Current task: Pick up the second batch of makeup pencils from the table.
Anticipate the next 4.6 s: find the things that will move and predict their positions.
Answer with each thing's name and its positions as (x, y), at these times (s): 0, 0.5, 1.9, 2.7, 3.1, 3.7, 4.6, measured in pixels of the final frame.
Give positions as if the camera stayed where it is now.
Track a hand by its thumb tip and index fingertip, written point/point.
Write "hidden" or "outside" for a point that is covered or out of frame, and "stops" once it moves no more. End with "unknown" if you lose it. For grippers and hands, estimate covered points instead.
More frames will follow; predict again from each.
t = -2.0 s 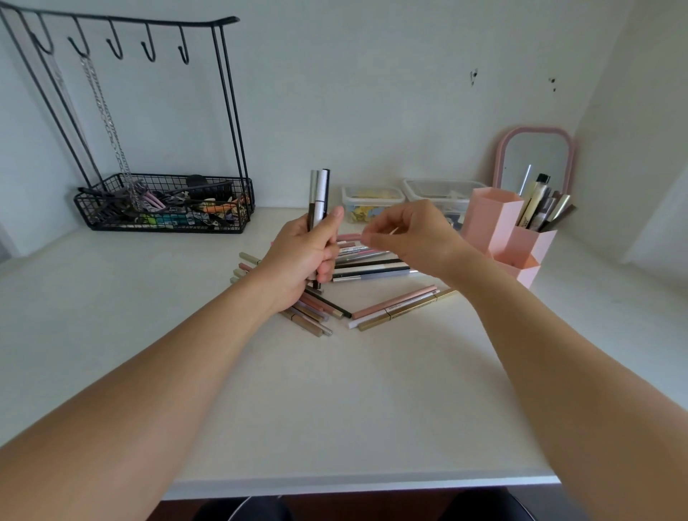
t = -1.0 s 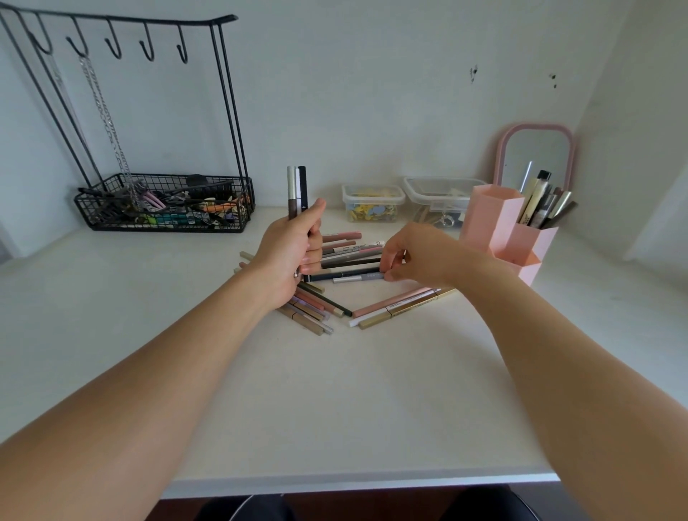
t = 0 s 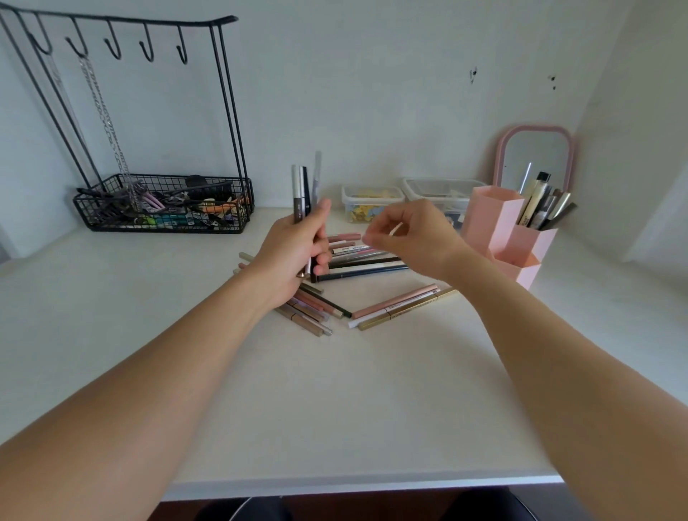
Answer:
bunch of makeup pencils: (304, 217) (287, 216) (280, 211) (277, 212) (302, 215) (290, 213) (291, 214)
slim lavender makeup pencil: (315, 204) (287, 200) (272, 190) (268, 189) (302, 193) (284, 194) (293, 193)
navy makeup pencil: (360, 273) (357, 277) (288, 218) (280, 210) (306, 214) (286, 206) (283, 207)
beige and white makeup pencil: (363, 267) (363, 267) (363, 267) (355, 235) (329, 212) (295, 216) (288, 216)
black makeup pencil: (367, 262) (367, 262) (367, 262) (367, 262) (367, 262) (367, 262) (328, 190)
left hand: (331, 201)/(323, 232) (315, 195)/(296, 229) (296, 183)/(299, 221) (317, 188)/(299, 223) (358, 216)/(339, 225) (310, 205)/(308, 226) (341, 199)/(327, 219)
right hand: (366, 234)/(370, 238) (373, 274)/(370, 275) (366, 250)/(366, 251) (376, 246)/(375, 247) (338, 238)/(334, 232) (374, 238)/(374, 232) (339, 227)/(338, 226)

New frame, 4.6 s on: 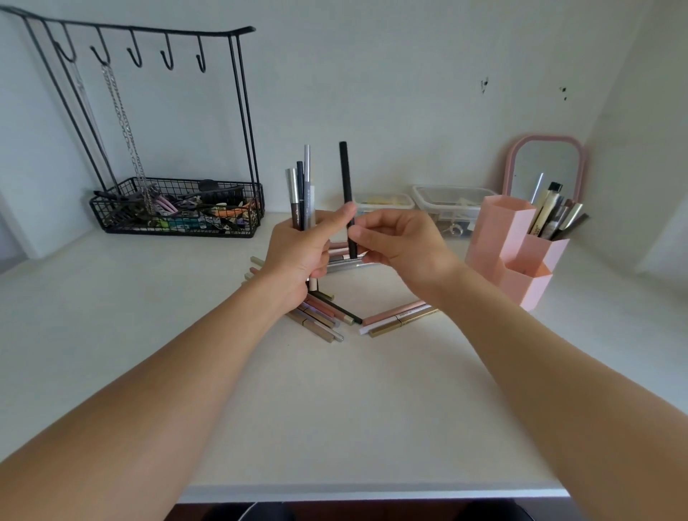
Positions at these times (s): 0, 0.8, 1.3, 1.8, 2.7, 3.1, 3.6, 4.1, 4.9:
bunch of makeup pencils: (304, 220) (262, 213) (276, 213) (280, 214) (282, 213) (295, 216) (291, 215) (296, 218) (279, 213)
black makeup pencil: (348, 200) (272, 202) (286, 204) (293, 206) (289, 203) (301, 204) hidden hidden hidden
dusty rose makeup pencil: hidden hidden (334, 263) (352, 209) (301, 219) (306, 227) (304, 225) (306, 223) (295, 225)
dusty rose makeup pencil: hidden hidden hidden (359, 267) (359, 267) (368, 268) (379, 239) (319, 229) (297, 227)
left hand: (354, 207)/(339, 226) (293, 199)/(283, 223) (310, 202)/(293, 227) (328, 187)/(322, 218) (318, 200)/(310, 217) (328, 202)/(316, 230) (323, 204)/(312, 225) (351, 209)/(335, 226) (319, 205)/(303, 220)
right hand: (351, 234)/(350, 233) (310, 253)/(312, 240) (345, 263)/(340, 258) (356, 216)/(353, 221) (377, 262)/(376, 261) (376, 268)/(378, 267) (381, 245)/(384, 247) (322, 240)/(324, 242) (370, 257)/(367, 251)

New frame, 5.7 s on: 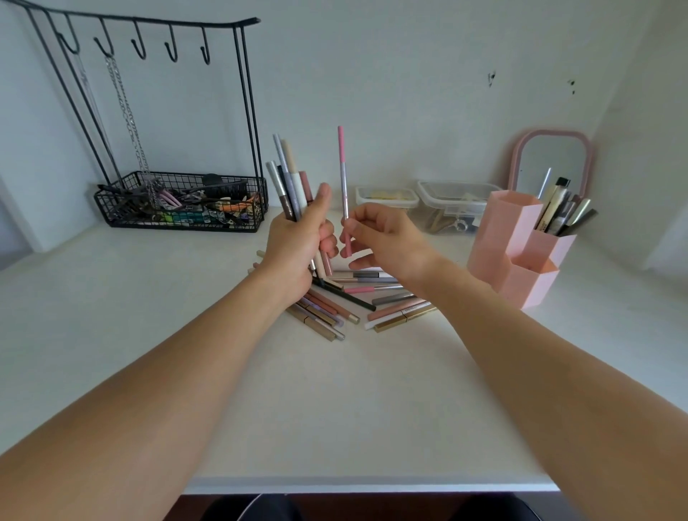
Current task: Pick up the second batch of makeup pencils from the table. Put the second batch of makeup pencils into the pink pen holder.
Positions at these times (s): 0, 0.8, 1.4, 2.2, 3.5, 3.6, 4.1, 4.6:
bunch of makeup pencils: (298, 208) (290, 208) (281, 208) (294, 206) (426, 199) (437, 199) (418, 217) (513, 178)
pink and silver makeup pencil: (344, 191) (306, 213) (290, 207) (303, 203) hidden hidden hidden hidden
white makeup pencil: (360, 270) (360, 270) (360, 267) (320, 216) hidden hidden hidden hidden
left hand: (332, 187)/(321, 222) (323, 199)/(318, 210) (314, 184)/(300, 215) (333, 195)/(326, 210) (390, 235)/(375, 207) (366, 223)/(360, 206) (364, 234)/(367, 225) (364, 231)/(367, 230)
right hand: (348, 223)/(345, 231) (352, 232)/(355, 237) (367, 270)/(363, 267) (327, 244)/(333, 237) (409, 179)/(404, 192) (419, 188)/(418, 204) (399, 208)/(401, 219) (494, 186)/(510, 185)

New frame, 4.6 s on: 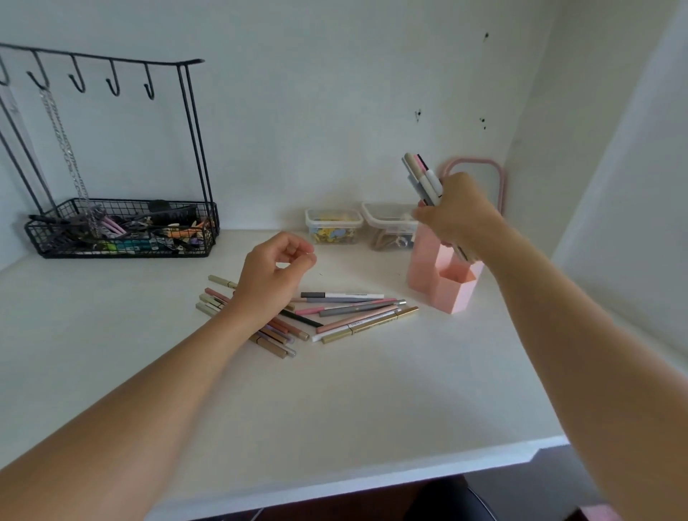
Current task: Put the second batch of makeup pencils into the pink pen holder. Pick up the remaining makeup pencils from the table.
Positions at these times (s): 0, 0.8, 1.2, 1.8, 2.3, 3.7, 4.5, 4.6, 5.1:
bunch of makeup pencils: (435, 204) (477, 186) (457, 168) (433, 212) (432, 220) stops
white makeup pencil with gray cap: (342, 295) (342, 295) (342, 295) (342, 295) (342, 295) (326, 249) (264, 247) (264, 246) (278, 249)
slim lavender-gray makeup pencil: (339, 300) (339, 300) (339, 300) (339, 300) (339, 300) (339, 300) (339, 300) (332, 298) (316, 241)
left hand: (311, 254)/(314, 253) (311, 257)/(313, 255) (311, 259)/(314, 257) (311, 258)/(312, 256) (310, 257)/(312, 256) (305, 251)/(305, 248) (268, 236)/(293, 243) (264, 239)/(291, 243) (288, 246)/(304, 245)
right hand: (421, 210)/(434, 209) (441, 183)/(456, 188) (427, 151)/(435, 165) (408, 213)/(421, 211) (403, 192)/(426, 185) (318, 233)/(317, 233) (333, 296)/(328, 290) (334, 299)/(329, 296) (321, 245)/(319, 248)

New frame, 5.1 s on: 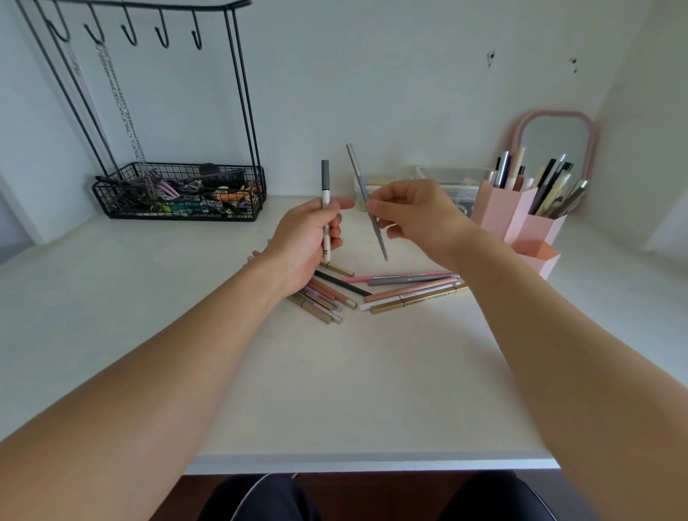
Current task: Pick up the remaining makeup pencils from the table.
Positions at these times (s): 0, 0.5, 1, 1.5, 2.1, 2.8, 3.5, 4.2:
white makeup pencil with gray cap: (326, 211) (347, 216) (312, 206) (315, 208) (339, 217) (316, 207) (327, 212) (291, 200)
slim lavender-gray makeup pencil: (368, 202) (354, 208) (318, 201) (321, 206) (345, 215) (320, 206) hidden hidden
pink and silver makeup pencil: (400, 276) (400, 276) (400, 276) (396, 259) (361, 211) (323, 203) (334, 210) (294, 191)
gray makeup pencil: (413, 280) (413, 280) (413, 280) (413, 280) (413, 280) (413, 280) (376, 206) (303, 199)
left hand: (336, 209)/(353, 208) (355, 212)/(374, 209) (321, 199)/(337, 203) (324, 193)/(326, 214) (353, 207)/(374, 218) (333, 189)/(328, 215) (351, 195)/(358, 218) (318, 189)/(315, 212)
right hand: (372, 207)/(370, 210) (355, 217)/(354, 217) (377, 258)/(372, 252) (379, 265)/(378, 260) (365, 196)/(364, 199) (395, 274)/(389, 266) (376, 185)/(370, 184) (338, 233)/(339, 234)

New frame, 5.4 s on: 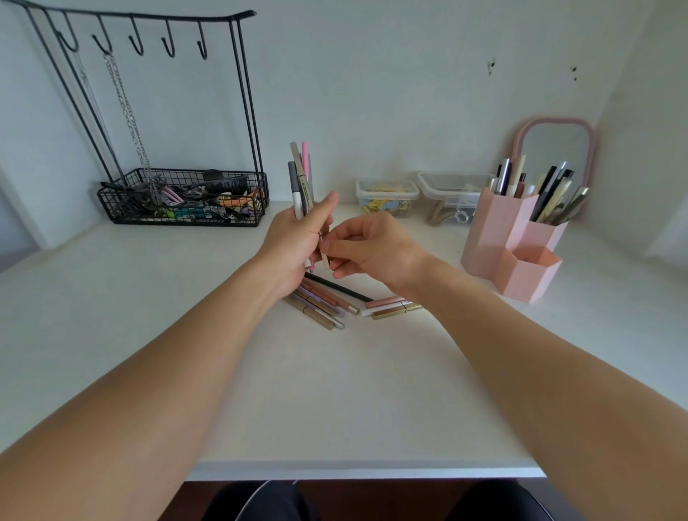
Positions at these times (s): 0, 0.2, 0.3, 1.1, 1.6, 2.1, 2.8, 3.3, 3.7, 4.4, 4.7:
white makeup pencil with gray cap: (299, 211) (287, 210) (277, 208) (272, 211) (267, 204) (291, 214) (296, 214) (282, 213) (282, 213) hidden hidden
pink and silver makeup pencil: (308, 204) (298, 203) (288, 204) (284, 209) (283, 205) (302, 209) (306, 217) (293, 207) (294, 207) (284, 202) (285, 203)
gold makeup pencil: (311, 204) (291, 200) (280, 200) (274, 204) (272, 199) (291, 206) (294, 205) (284, 205) (284, 202) (272, 197) (274, 198)
dark green makeup pencil: (333, 286) (333, 286) (333, 286) (333, 276) (341, 263) (330, 219) (311, 223) (299, 224) (299, 221) (289, 222) (286, 225)
peach-pink makeup pencil: (328, 295) (328, 295) (328, 295) (328, 295) (328, 295) (328, 295) (328, 295) (347, 267) (322, 220) (291, 216) (286, 215)
left hand: (337, 191)/(328, 220) (315, 186)/(309, 223) (304, 187)/(305, 220) (301, 203)/(296, 221) (292, 197)/(294, 214) (309, 195)/(324, 215) (315, 195)/(322, 217) (317, 184)/(308, 218) (336, 190)/(328, 209) (309, 184)/(302, 215) (309, 175)/(290, 217)
right hand: (324, 248)/(325, 254) (322, 240)/(326, 253) (316, 247)/(328, 257) (334, 274)/(339, 275) (346, 265)/(364, 274) (337, 230)/(340, 235) (346, 238)/(352, 245) (351, 264)/(359, 267) (334, 229)/(334, 234) (324, 276)/(333, 275) (347, 271)/(345, 276)

